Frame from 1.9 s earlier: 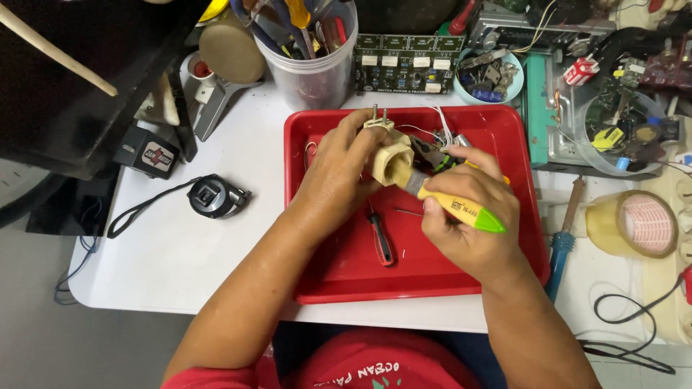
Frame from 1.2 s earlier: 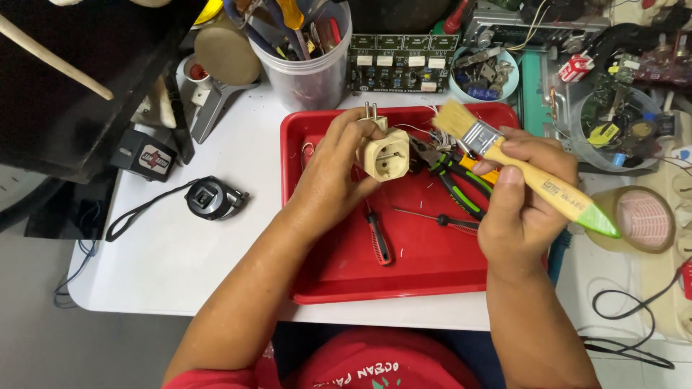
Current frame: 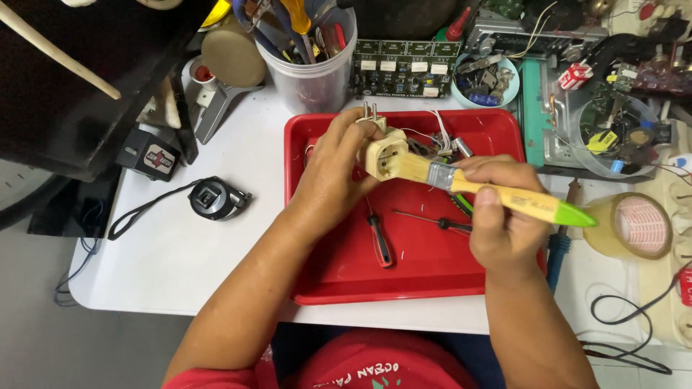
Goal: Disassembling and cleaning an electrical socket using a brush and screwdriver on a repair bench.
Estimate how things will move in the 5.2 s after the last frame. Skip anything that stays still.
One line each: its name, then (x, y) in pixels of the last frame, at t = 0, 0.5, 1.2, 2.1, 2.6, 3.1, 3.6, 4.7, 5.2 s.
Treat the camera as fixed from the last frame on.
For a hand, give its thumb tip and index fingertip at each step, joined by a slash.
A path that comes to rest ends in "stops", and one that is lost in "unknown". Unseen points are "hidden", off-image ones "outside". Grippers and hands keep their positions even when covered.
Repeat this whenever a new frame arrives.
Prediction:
cream multi-socket plug adapter: (383, 150) (384, 150) (381, 148) (384, 151) (385, 151) (391, 157) stops
wooden paintbrush with green tip: (492, 192) (532, 197) (461, 221) (503, 148) (504, 151) (464, 182) (467, 180) (462, 175) (506, 177)
left hand: (387, 176)/(379, 136) (389, 172)/(377, 138) (391, 172)/(368, 144) (389, 181)/(368, 143) (397, 184)/(376, 136) (395, 187)/(381, 143) (401, 189)/(385, 143) stops
right hand: (483, 188)/(471, 177) (528, 191)/(531, 175) (450, 227)/(445, 207) (526, 160)/(509, 140) (509, 160)/(505, 137) (457, 187)/(444, 175) (461, 180)/(445, 174) (456, 174)/(438, 166) (504, 172)/(485, 165)

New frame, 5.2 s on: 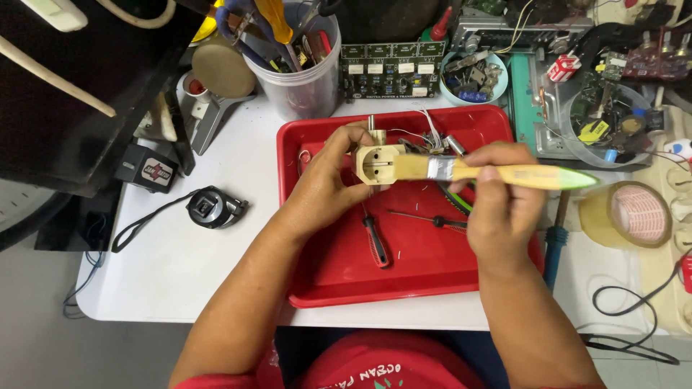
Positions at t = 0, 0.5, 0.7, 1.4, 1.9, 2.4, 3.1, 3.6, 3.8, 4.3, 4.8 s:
cream multi-socket plug adapter: (379, 162) (378, 155) (377, 155) (366, 144) (349, 149) (355, 145) (365, 150) (372, 151) stops
wooden paintbrush with green tip: (492, 173) (503, 164) (488, 180) (490, 169) (483, 168) (466, 176) (472, 181) (478, 164) (463, 191) (476, 156) (473, 183)
left hand: (392, 189)/(374, 146) (384, 183)/(367, 145) (385, 185)/(367, 142) (377, 172)/(356, 127) (324, 115)/(368, 125) (356, 140)/(357, 115) (384, 183)/(357, 133) (385, 186)/(368, 132) stops
right hand: (490, 168)/(472, 162) (499, 163)/(490, 153) (478, 174)/(465, 173) (489, 167)/(474, 156) (486, 175)/(473, 156) (457, 184)/(452, 166) (467, 174)/(447, 173) (469, 164)/(456, 155) (455, 185)/(436, 187) (471, 153)/(458, 148) (464, 177)/(442, 180)

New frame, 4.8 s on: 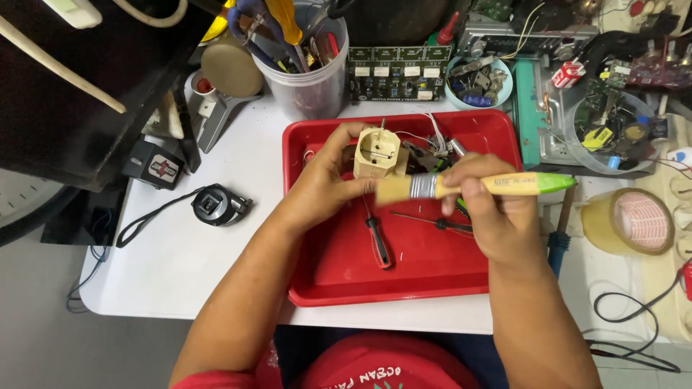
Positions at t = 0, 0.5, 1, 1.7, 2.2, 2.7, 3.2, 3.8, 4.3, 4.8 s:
cream multi-socket plug adapter: (379, 153) (376, 157) (354, 153) (358, 150) (360, 149) (358, 152) (368, 153) (365, 153) (364, 152) (361, 148)
wooden paintbrush with green tip: (476, 186) (498, 155) (478, 164) (443, 181) (415, 245) (443, 231) (426, 205) (456, 169) (476, 170) (471, 164)
left hand: (386, 191)/(375, 137) (384, 184)/(375, 132) (327, 132)/(371, 144) (357, 131)/(376, 112) (345, 129)/(372, 130) (339, 111)/(373, 128) (360, 138)/(375, 121) (353, 130)/(372, 120) (350, 124)/(369, 127) (347, 118)/(364, 127)
right hand: (467, 180)/(445, 182) (495, 151)/(478, 148) (482, 170)/(464, 156) (440, 195)/(430, 177) (420, 252)/(393, 251) (481, 233)/(425, 235) (411, 205)/(401, 203) (449, 174)/(434, 166) (482, 163)/(456, 164) (486, 164)/(467, 154)

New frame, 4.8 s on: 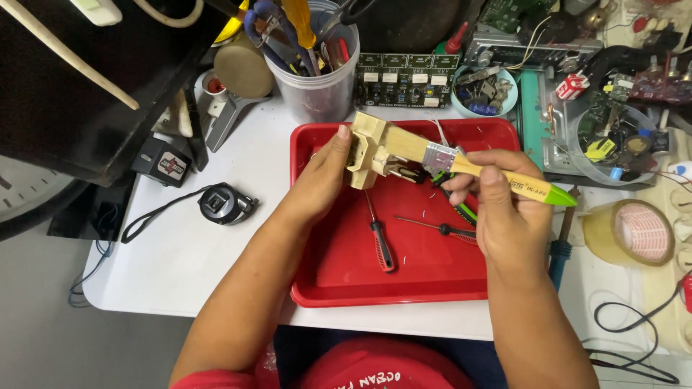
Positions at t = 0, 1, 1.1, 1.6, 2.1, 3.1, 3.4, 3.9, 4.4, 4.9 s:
wooden paintbrush with green tip: (477, 169) (461, 179) (460, 177) (466, 167) (466, 178) (466, 175) (467, 175) (477, 162) (447, 173) (433, 185)
left hand: (357, 120)/(371, 130) (342, 125)/(359, 115) (344, 125)/(362, 115) (344, 127)/(365, 114) (351, 140)/(373, 127) (361, 145)/(378, 127) (364, 146)/(379, 128) (343, 121)/(378, 128) (348, 114)/(361, 130) (360, 135)/(357, 126)
right hand: (492, 168)/(472, 159) (494, 163)/(450, 175) (490, 161)/(449, 172) (470, 154)/(448, 157) (454, 170)/(447, 169) (462, 160)/(447, 164) (460, 164)/(442, 169) (475, 157)/(460, 157) (452, 187)/(453, 162) (433, 193)/(416, 181)

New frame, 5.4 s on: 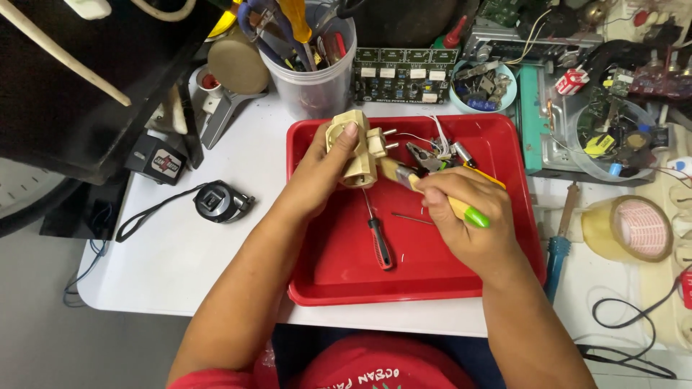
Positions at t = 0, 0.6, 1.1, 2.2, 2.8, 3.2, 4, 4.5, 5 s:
cream multi-socket plug adapter: (357, 149) (353, 143) (359, 145) (366, 147) (360, 147) (363, 150) (365, 155) (366, 154) (368, 139)
wooden paintbrush with green tip: (432, 192) (461, 154) (473, 162) (455, 168) (438, 192) (439, 205) (448, 187) (442, 208) (456, 200)
left hand: (353, 125)/(353, 122) (349, 118)/(351, 120) (348, 119)/(360, 131) (358, 123)/(368, 134) (347, 116)/(364, 140) (352, 121)/(366, 142) (353, 133)/(373, 144) (353, 135)/(368, 144) (355, 132)/(358, 107)
right hand: (433, 189)/(419, 192) (465, 154)/(453, 143) (472, 161)/(465, 152) (446, 166)/(443, 157) (428, 191)/(420, 182) (430, 202)/(417, 199) (447, 198)/(437, 183) (440, 202)/(427, 197) (458, 186)/(439, 194)

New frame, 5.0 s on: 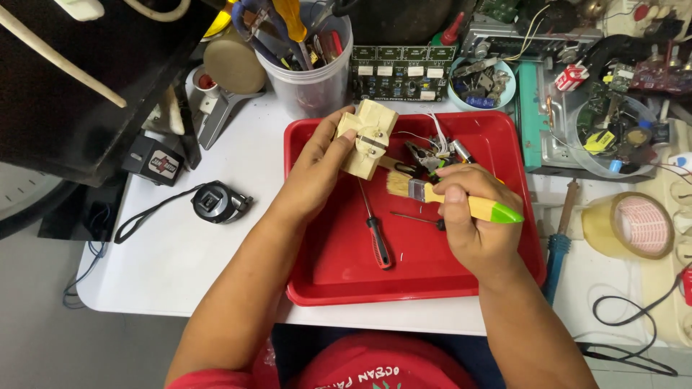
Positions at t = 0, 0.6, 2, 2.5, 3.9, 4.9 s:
wooden paintbrush with green tip: (454, 199) (449, 195) (442, 195) (444, 195) (443, 201) (439, 203)
left hand: (353, 132)/(356, 106) (366, 147)/(348, 110) (387, 163)/(356, 123) (388, 162)/(349, 117) (370, 140)/(369, 119) (375, 146)/(377, 126)
right hand: (456, 186)/(438, 194) (453, 186)/(438, 190) (442, 184)/(430, 186) (447, 186)/(432, 191) (440, 190)/(429, 194) (436, 192)/(425, 194)

